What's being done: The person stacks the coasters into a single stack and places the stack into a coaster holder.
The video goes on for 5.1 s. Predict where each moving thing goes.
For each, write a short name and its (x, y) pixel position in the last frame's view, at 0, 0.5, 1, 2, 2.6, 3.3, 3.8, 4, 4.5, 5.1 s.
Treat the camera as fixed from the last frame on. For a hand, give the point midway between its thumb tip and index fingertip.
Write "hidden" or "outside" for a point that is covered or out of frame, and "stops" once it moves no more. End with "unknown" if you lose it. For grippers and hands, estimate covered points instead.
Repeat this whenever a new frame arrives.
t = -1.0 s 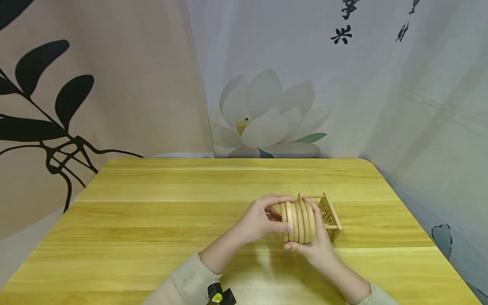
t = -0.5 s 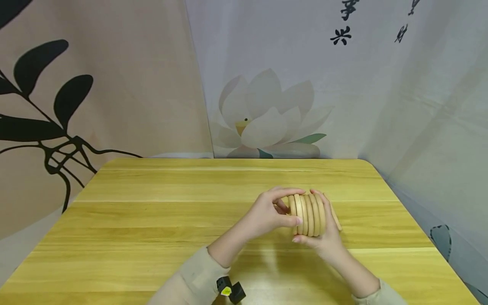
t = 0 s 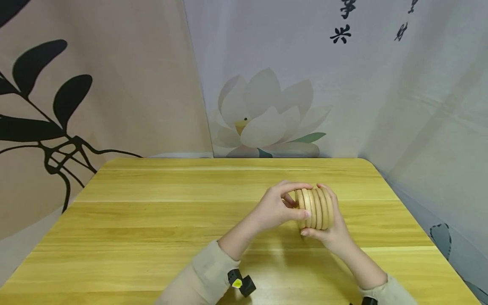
stack of round wooden coasters: (315, 208) (320, 204) (324, 200) (327, 198) (324, 200) (323, 201) (322, 203) (321, 203) (320, 203) (318, 206)
left hand: (306, 201) (313, 196) (317, 193) (322, 191) (319, 192) (318, 193) (316, 193) (316, 193) (313, 193) (311, 196)
right hand: (304, 207) (309, 203) (314, 200) (318, 198) (316, 200) (315, 201) (315, 201) (315, 202) (313, 202) (310, 203)

